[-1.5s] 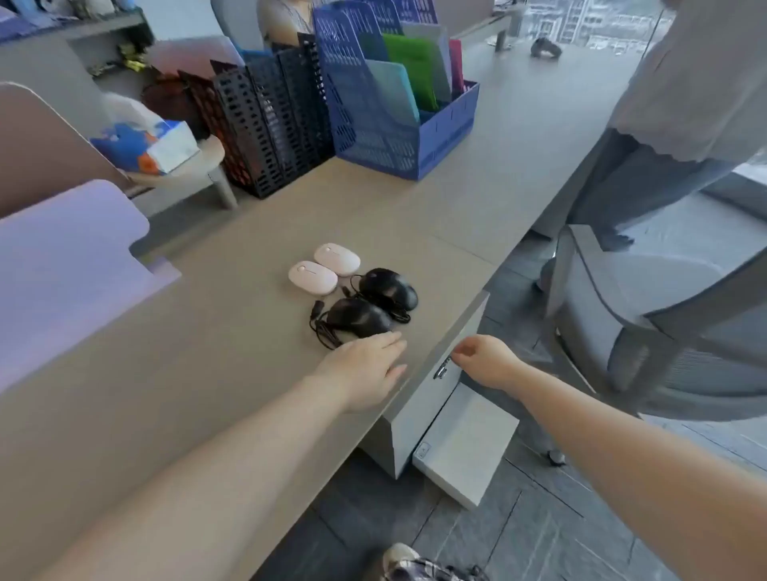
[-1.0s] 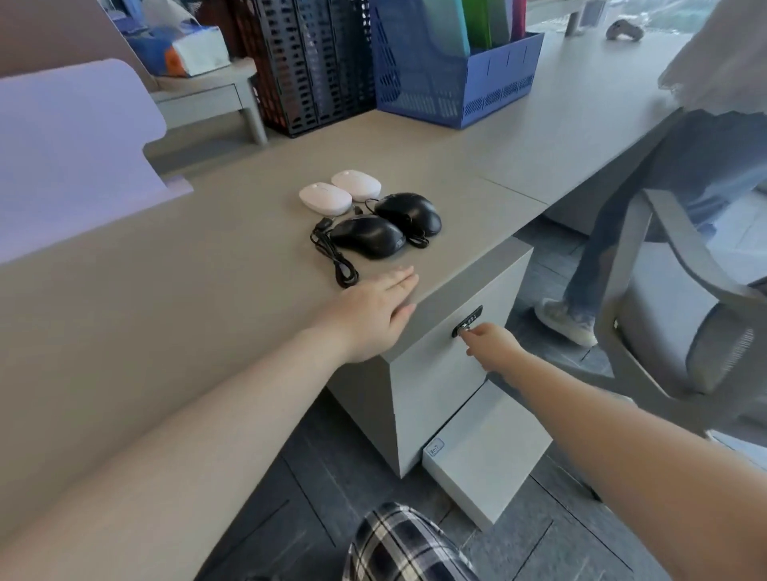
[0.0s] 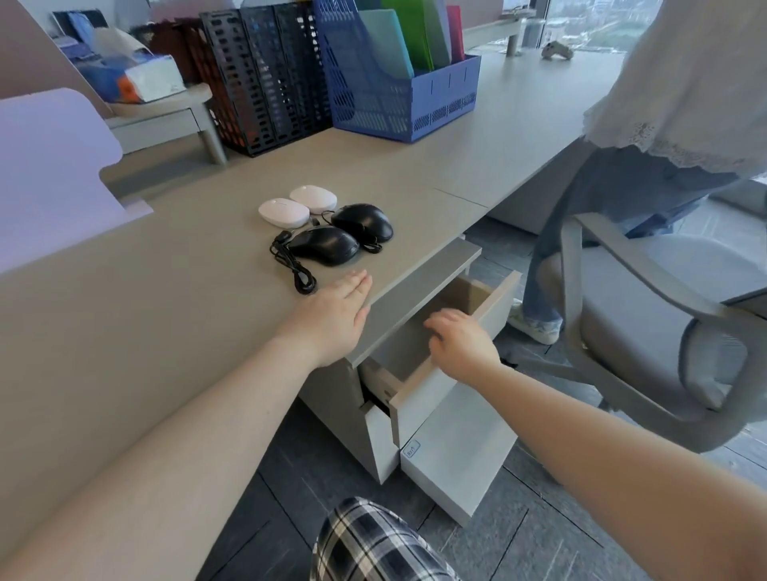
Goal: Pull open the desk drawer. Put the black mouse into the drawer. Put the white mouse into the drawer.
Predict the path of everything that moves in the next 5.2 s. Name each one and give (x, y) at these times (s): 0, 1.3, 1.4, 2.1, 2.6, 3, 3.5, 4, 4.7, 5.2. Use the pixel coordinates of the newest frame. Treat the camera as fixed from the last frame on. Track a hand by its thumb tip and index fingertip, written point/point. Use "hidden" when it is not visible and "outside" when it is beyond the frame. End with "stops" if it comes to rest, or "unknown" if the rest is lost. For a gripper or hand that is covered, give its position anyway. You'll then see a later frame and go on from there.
desk drawer: (441, 365) (494, 403) stops
black wired mouse: (324, 246) (324, 246) (324, 246) (334, 243) (411, 268) (475, 326) (448, 358) (451, 372) (434, 369) (434, 369)
black wired mouse: (362, 223) (362, 223) (362, 223) (354, 217) (434, 240) (492, 298) (456, 339) (450, 340) (455, 345) (455, 345)
left hand: (366, 303)/(369, 269) (367, 290)/(356, 271) (360, 285)/(337, 252) (356, 251)/(329, 233) (438, 288)/(402, 251) (500, 345)/(463, 300) (462, 372)/(436, 341) (456, 386)/(429, 350) (432, 290)/(426, 298) (343, 239)/(318, 225)
right hand: (439, 333)/(425, 325) (464, 337)/(464, 346) (447, 295)/(451, 310) (352, 227)/(364, 200) (431, 251)/(443, 225) (492, 312)/(499, 282) (457, 351)/(460, 334) (450, 355)/(456, 323) (462, 280)/(474, 302) (370, 237)/(375, 224)

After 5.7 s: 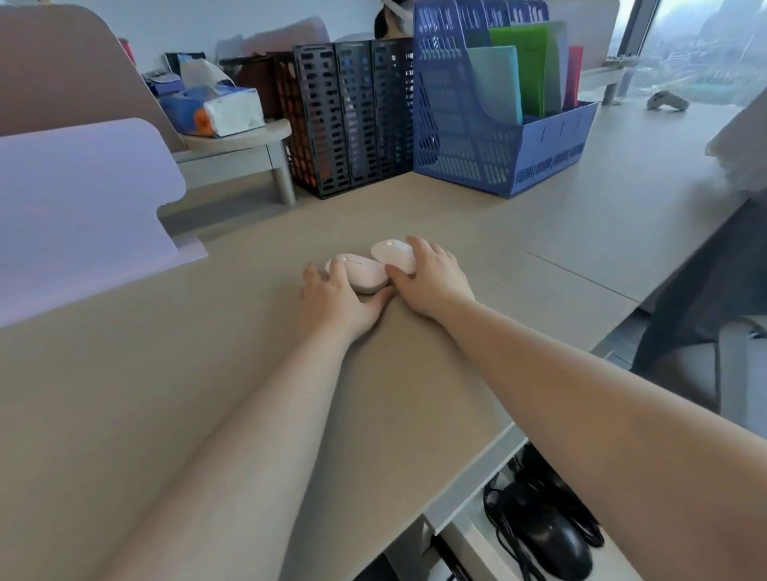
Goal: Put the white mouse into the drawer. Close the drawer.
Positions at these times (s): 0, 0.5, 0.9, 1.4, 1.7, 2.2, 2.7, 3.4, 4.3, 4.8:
desk drawer: (503, 545) (503, 545) (503, 545) (503, 545) (503, 545) (503, 545) (503, 545) (503, 545) (575, 526) (521, 491)
white mouse: (358, 272) (364, 279) (392, 300) (643, 516) outside outside outside outside outside hidden
white mouse: (394, 255) (408, 272) (436, 290) (670, 455) (714, 567) outside outside outside outside hidden
left hand: (392, 286)/(340, 262) (405, 292)/(352, 258) (432, 313)/(364, 265) (687, 535)/(559, 412) outside/(628, 536) outside/(619, 557) outside (692, 515)/(628, 478) (507, 382)/(467, 335) (511, 383)/(471, 334)
right hand: (393, 263)/(409, 238) (403, 281)/(419, 272) (433, 306)/(449, 299) (657, 481)/(668, 442) outside/(699, 514) outside/(665, 545) outside/(653, 554) outside (648, 488)/(610, 489) (553, 444)/(530, 438)

